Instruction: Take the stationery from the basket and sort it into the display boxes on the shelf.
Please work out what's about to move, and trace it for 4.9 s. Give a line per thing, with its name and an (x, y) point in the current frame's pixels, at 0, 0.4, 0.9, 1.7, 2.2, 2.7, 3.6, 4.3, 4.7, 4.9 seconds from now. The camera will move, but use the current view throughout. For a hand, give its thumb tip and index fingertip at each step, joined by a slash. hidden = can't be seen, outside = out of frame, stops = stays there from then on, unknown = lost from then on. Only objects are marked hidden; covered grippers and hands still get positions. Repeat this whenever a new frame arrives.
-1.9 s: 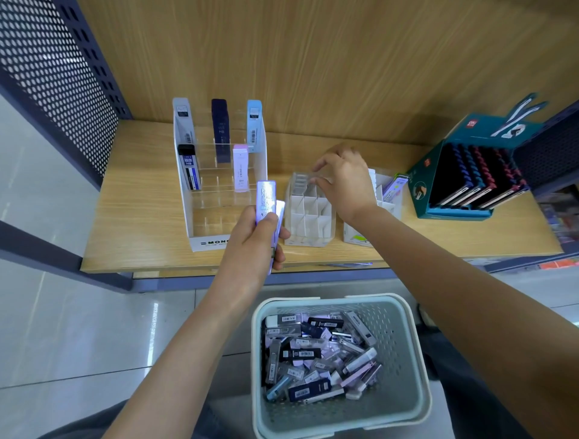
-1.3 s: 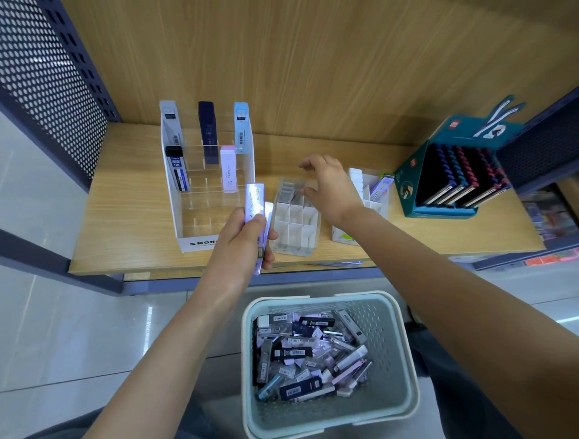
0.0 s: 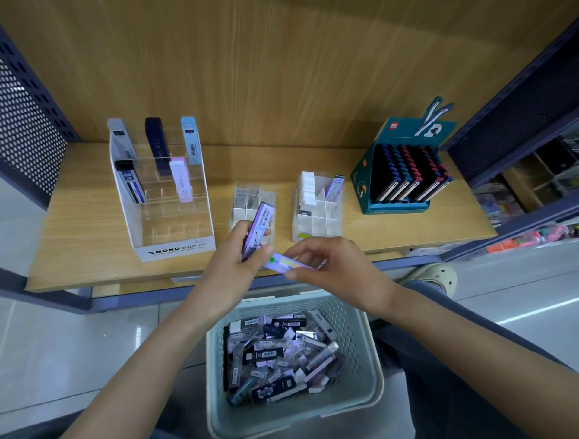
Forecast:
purple lead case with green cap: (288, 265) (336, 234) (334, 189) (336, 194) (347, 195) (366, 197) hidden hidden hidden hidden
purple lead case with green cap: (259, 229) (272, 222) (285, 226) (290, 243) (310, 257) (364, 231) (333, 199) stops
left hand: (272, 240)/(272, 228) (270, 225)/(288, 228) (283, 227)/(299, 231) (288, 244)/(291, 244) (312, 256)/(312, 251) (369, 219)/(354, 206) (320, 202)/(315, 174) (312, 209)/(313, 188) (280, 336)/(285, 321) (279, 359)/(278, 331)
right hand: (284, 274)/(282, 262) (323, 242)/(339, 217) (341, 185)/(338, 181) (338, 190)/(341, 177) (341, 219)/(332, 193) (360, 235)/(376, 209) (340, 192)/(338, 188) (349, 208)/(341, 189) (319, 322)/(309, 308) (308, 349)/(305, 318)

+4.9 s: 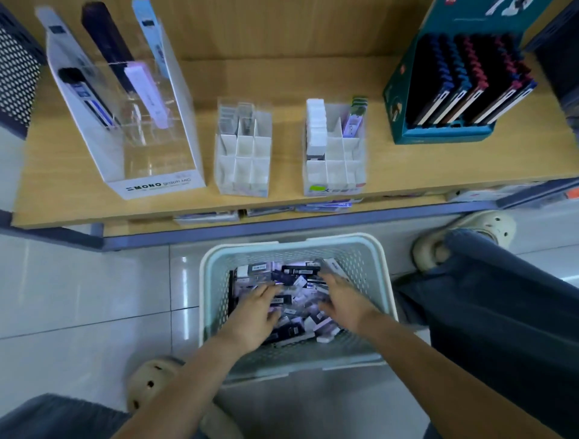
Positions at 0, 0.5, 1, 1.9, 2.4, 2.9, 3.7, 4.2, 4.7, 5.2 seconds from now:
clear lead case: hidden hidden hidden hidden hidden hidden (313, 308) (284, 190) (247, 111) (247, 118)
lilac lead case: hidden hidden hidden hidden (280, 310) (276, 276) (254, 286) (171, 165) (160, 124) (159, 130)
pale grey lead case: hidden hidden hidden (275, 294) (267, 290) (241, 290) (225, 246) (133, 124) (128, 91) (129, 101)
clear lead case: hidden hidden hidden (259, 276) (250, 272) (227, 288) (198, 228) (99, 102) (96, 73) (101, 81)
black striped lead case: hidden hidden (261, 301) (247, 303) (239, 303) (231, 328) (194, 283) (109, 171) (111, 130) (113, 136)
left hand: (283, 308)/(285, 279) (289, 315)/(282, 288) (271, 295)/(270, 294) (271, 291)/(270, 287) (262, 289)/(262, 287) (248, 298)/(250, 304) (251, 258)/(235, 255) (161, 135)/(144, 137) (145, 98)/(135, 95) (150, 105)/(133, 102)
right hand: (318, 300)/(316, 267) (325, 301)/(317, 282) (309, 281)/(307, 276) (299, 300)/(294, 273) (289, 303)/(286, 285) (284, 284)/(282, 276) (296, 273)/(291, 256) (272, 154)/(270, 158) (252, 101)/(247, 93) (248, 109)/(244, 108)

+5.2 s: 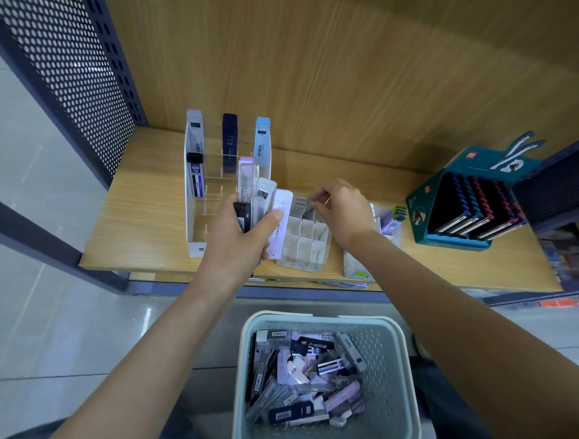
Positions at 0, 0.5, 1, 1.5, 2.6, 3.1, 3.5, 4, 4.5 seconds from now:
lilac lead case: (280, 224) (280, 231) (355, 254) (410, 234) (254, 178) (244, 184) stops
pale grey lead case: (263, 199) (264, 208) (307, 233) (320, 234) (207, 206) (197, 202) (201, 205) (246, 204) (281, 226)
clear lead case: (248, 183) (249, 191) (297, 217) (313, 218) (189, 191) (179, 190) (185, 192) (205, 194) (217, 187)
clear lead case: hidden hidden hidden hidden (198, 219) (203, 220) (206, 221) (211, 222) (232, 246)
black striped lead case: (242, 222) (244, 227) (279, 249) (293, 249) (186, 232) (177, 227) (181, 229) (195, 245) (221, 248)
left hand: (278, 204)/(266, 201) (278, 212)/(270, 207) (315, 241)/(305, 246) (323, 240)/(314, 243) (216, 210)/(208, 216) (208, 205)/(200, 209) (211, 209)/(203, 210) (231, 213)/(230, 207) (252, 201)/(255, 203)
right hand: (315, 201)/(313, 200) (289, 239)/(285, 211) (356, 241)/(356, 244) (418, 220)/(418, 221) (262, 172)/(259, 169) (250, 178)/(247, 172) (243, 168)/(244, 155) (255, 179)/(248, 183) (299, 254)/(297, 240)

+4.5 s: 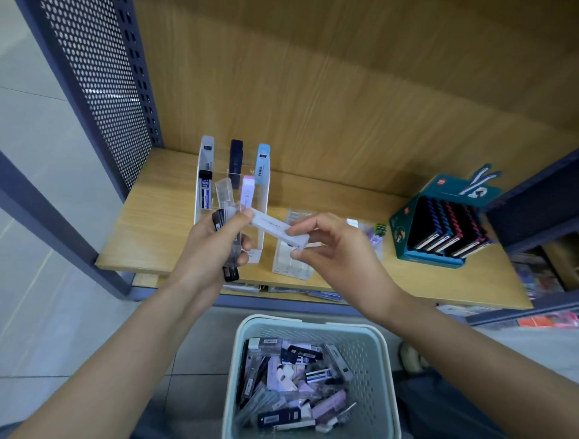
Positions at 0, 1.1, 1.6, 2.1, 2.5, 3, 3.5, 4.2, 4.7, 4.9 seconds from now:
pale grey lead case: (275, 228) (261, 189) (261, 185) (226, 141) (208, 159) stops
clear lead case: (225, 196) (205, 199) (204, 199) (191, 189) (181, 184) (189, 186) (262, 186) (310, 222) (304, 224) (304, 224)
clear lead case: (234, 244) (210, 217) (209, 216) (198, 207) (187, 202) (191, 206) (211, 220) (250, 252) (250, 250) (252, 239)
black striped lead case: (225, 246) (199, 232) (197, 228) (186, 219) (177, 214) (180, 217) (197, 230) (241, 255) (243, 259) (248, 248)
left hand: (253, 208)/(255, 211) (226, 207)/(220, 214) (226, 208)/(220, 215) (215, 198)/(208, 208) (205, 192)/(199, 201) (210, 199)/(201, 204) (225, 209)/(219, 206) (266, 224)/(264, 230) (259, 221)/(260, 225) (249, 214)/(258, 219)
right hand: (289, 252)/(287, 237) (265, 180)/(264, 176) (266, 172)/(262, 166) (235, 129)/(233, 122) (223, 152)/(210, 144) (196, 131)/(204, 150) (276, 172)/(273, 168) (314, 216)/(310, 211) (306, 210)/(304, 199) (272, 217)/(273, 213)

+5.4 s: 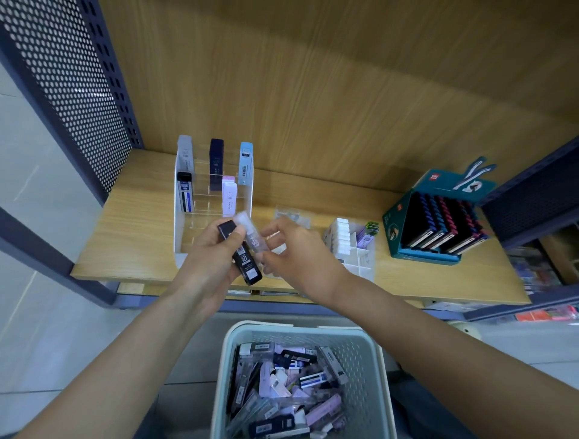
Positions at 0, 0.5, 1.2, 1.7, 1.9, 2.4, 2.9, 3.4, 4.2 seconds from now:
clear lead case: (252, 235) (271, 227) (215, 189) (194, 208) (228, 214) (307, 212) (295, 223) stops
black striped lead case: (240, 253) (238, 277) (184, 238) (162, 232) (199, 237) (219, 231) (226, 236) (238, 244) (290, 250)
left hand: (241, 224)/(250, 217) (257, 239)/(259, 249) (195, 220)/(194, 215) (176, 215)/(175, 225) (213, 224)/(206, 219) (224, 220)/(228, 221) (233, 227)/(238, 223) (239, 247)/(243, 238) (271, 230)/(283, 240)
right hand: (255, 251)/(255, 241) (283, 223)/(285, 214) (218, 180)/(215, 175) (205, 201)/(201, 199) (240, 204)/(234, 206) (313, 203)/(311, 200) (296, 218)/(298, 211) (294, 217)/(293, 205) (306, 274)/(302, 254)

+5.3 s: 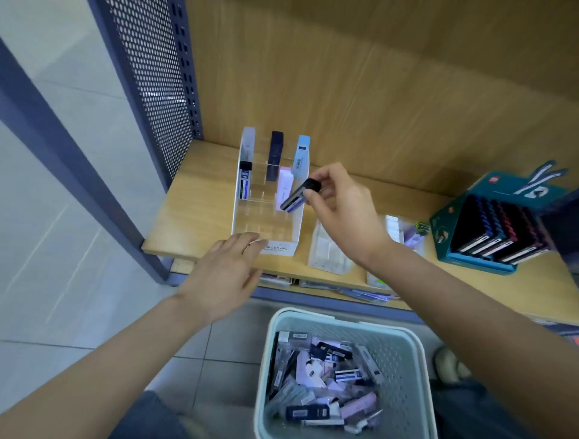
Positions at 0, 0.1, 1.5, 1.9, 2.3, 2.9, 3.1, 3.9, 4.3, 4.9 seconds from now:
black striped lead case: (299, 195) (280, 185) (242, 185) stops
translucent white lead case with barcode: hidden hidden hidden hidden hidden hidden hidden (324, 371) (296, 387) (291, 381)
left hand: (257, 271)/(261, 247) (252, 270)/(257, 236) (231, 284)/(239, 249) (276, 333)/(289, 307) (316, 375)/(312, 340) (291, 374)/(289, 358) (275, 391)/(282, 358) (334, 355)/(333, 358) (305, 362)/(307, 351) (300, 359)/(303, 352)
right hand: (306, 189)/(308, 181) (288, 176)/(286, 171) (265, 191)/(255, 163) (346, 358)/(337, 324) (347, 400)/(345, 356) (335, 396)/(328, 383) (345, 394)/(332, 377) (335, 395)/(328, 392) (332, 389)/(330, 359) (316, 397)/(319, 370)

